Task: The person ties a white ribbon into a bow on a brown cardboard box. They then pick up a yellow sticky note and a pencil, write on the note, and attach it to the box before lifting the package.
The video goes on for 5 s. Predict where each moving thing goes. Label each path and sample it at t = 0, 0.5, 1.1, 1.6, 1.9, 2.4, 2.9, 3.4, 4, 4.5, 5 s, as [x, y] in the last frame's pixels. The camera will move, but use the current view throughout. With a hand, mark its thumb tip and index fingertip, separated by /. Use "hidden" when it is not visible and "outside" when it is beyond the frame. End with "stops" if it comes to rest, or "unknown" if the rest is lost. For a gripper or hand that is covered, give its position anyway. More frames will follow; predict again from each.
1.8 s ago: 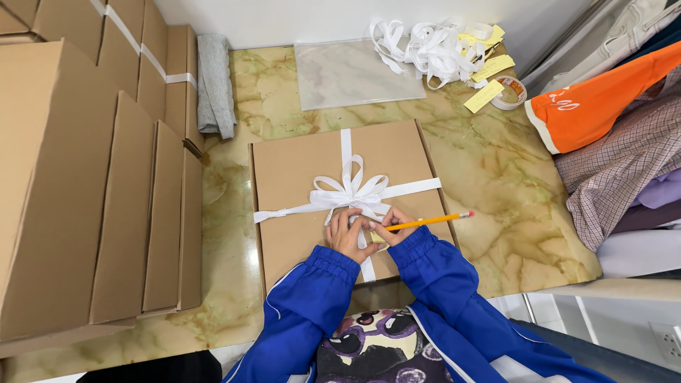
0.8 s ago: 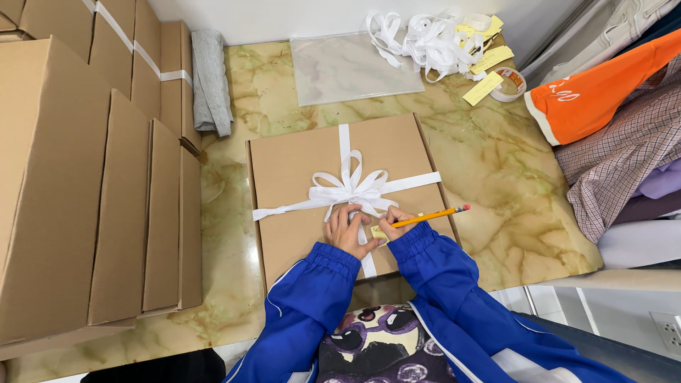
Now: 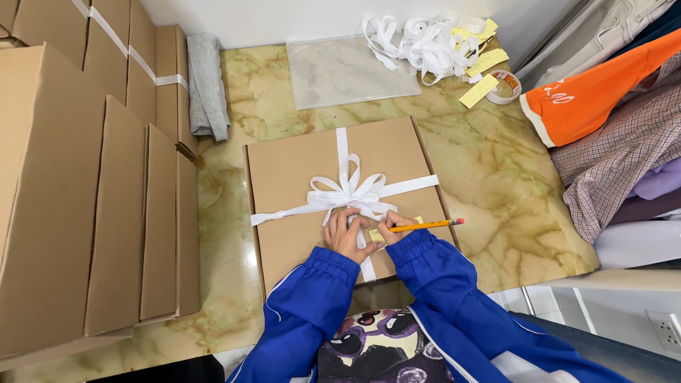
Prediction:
yellow pencil with pink eraser: [426, 226] [431, 221] [429, 221] [429, 224] [433, 219] [432, 220] [443, 217] [444, 216] [436, 220] stops
left hand: [378, 247]/[366, 230] [379, 246]/[366, 230] [380, 247]/[365, 230] [380, 245]/[365, 230] [380, 246]/[365, 229] [380, 246]/[366, 230] [380, 246]/[366, 230] [381, 244]/[374, 216] stops

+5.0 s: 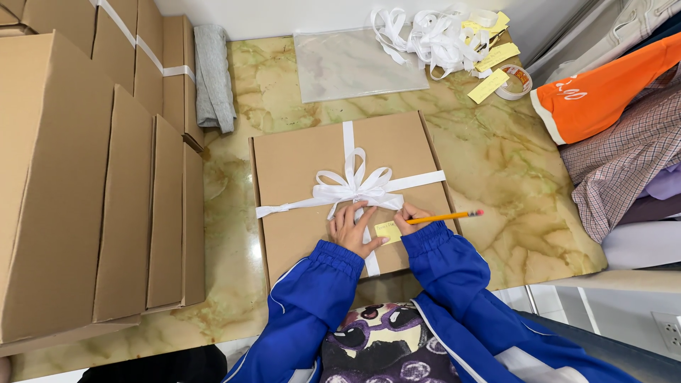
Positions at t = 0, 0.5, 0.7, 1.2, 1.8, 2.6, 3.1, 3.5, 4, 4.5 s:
yellow pencil with pink eraser: [444, 217] [444, 215] [442, 218] [446, 214] [447, 217] [457, 211] [453, 215] [453, 215] [455, 214] [464, 210]
right hand: [400, 213]/[410, 225] [400, 213]/[410, 224] [402, 214]/[404, 228] [393, 210]/[405, 224] [397, 209]/[410, 226] [406, 207]/[416, 221] [406, 209]/[414, 221] [410, 207]/[417, 222] [417, 209]/[424, 222] [417, 208]/[424, 219]

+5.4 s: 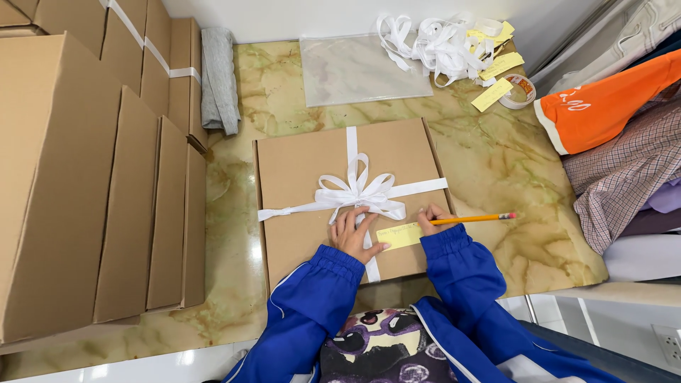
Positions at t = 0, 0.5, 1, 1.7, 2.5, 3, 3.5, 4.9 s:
yellow pencil with pink eraser: [472, 218] [479, 215] [472, 223] [474, 222] [480, 221] [491, 224] [445, 244] [443, 232]
right hand: [422, 210]/[429, 223] [428, 210]/[435, 223] [426, 210]/[433, 225] [429, 213]/[436, 225] [434, 210]/[438, 222] [444, 206]/[444, 218] [387, 227]/[398, 231] [397, 226]/[405, 237]

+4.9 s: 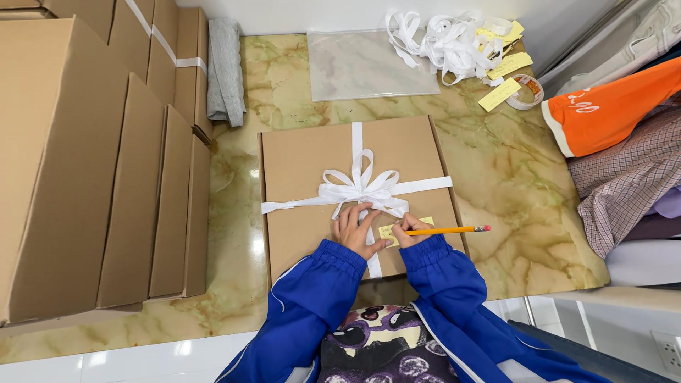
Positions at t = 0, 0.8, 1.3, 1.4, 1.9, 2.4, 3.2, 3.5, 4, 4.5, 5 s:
yellow pencil with pink eraser: [446, 231] [441, 231] [459, 229] [455, 231] [447, 232] [448, 233] [449, 235] [448, 237] [451, 233] [454, 234] [467, 228]
right hand: [400, 224]/[407, 235] [393, 224]/[401, 236] [406, 220]/[413, 232] [403, 224]/[411, 235] [395, 224]/[406, 237] [398, 222]/[407, 236] [402, 223]/[410, 237] [403, 224]/[411, 237] [406, 227]/[414, 237] [410, 224]/[416, 235] [416, 221]/[422, 231]

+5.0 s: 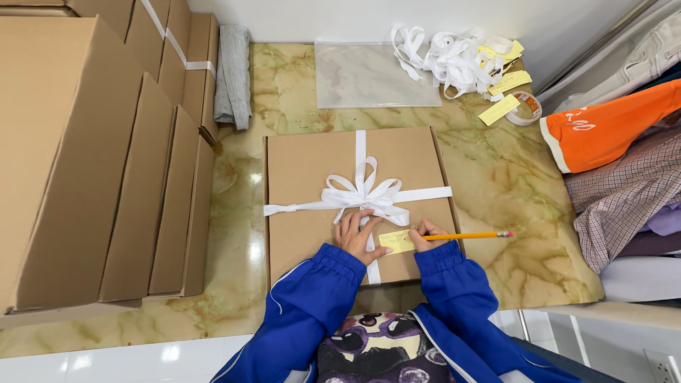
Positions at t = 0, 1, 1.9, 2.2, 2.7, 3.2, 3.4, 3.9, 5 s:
yellow pencil with pink eraser: [466, 236] [463, 239] [464, 243] [467, 240] [469, 239] [483, 242] [480, 244] [479, 247] [478, 228]
left hand: [389, 252]/[382, 220] [389, 251]/[381, 220] [389, 250]/[381, 220] [389, 251]/[382, 220] [389, 251]/[381, 220] [389, 250]/[381, 220] [388, 251]/[380, 220] [391, 252]/[382, 231] [406, 248]/[401, 224]
right hand: [416, 228]/[422, 238] [417, 229]/[421, 240] [418, 228]/[423, 240] [420, 230]/[426, 240] [421, 229]/[427, 239] [432, 225]/[437, 235] [418, 221]/[428, 232] [421, 223]/[427, 235] [424, 218]/[431, 233]

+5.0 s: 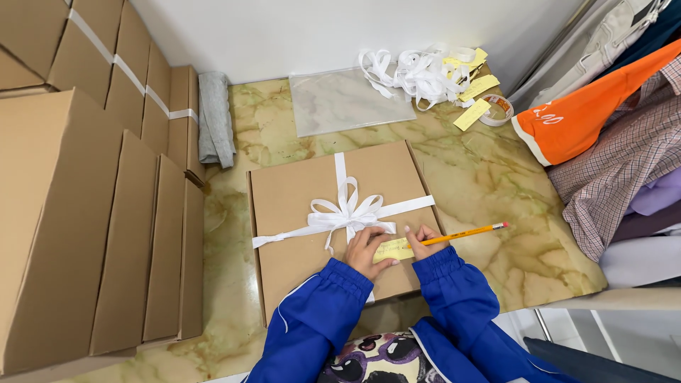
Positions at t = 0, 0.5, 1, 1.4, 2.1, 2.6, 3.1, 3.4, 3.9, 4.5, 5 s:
yellow pencil with pink eraser: [464, 234] [462, 245] [459, 257] [457, 237] [458, 239] [456, 239] [458, 237] [455, 240] stops

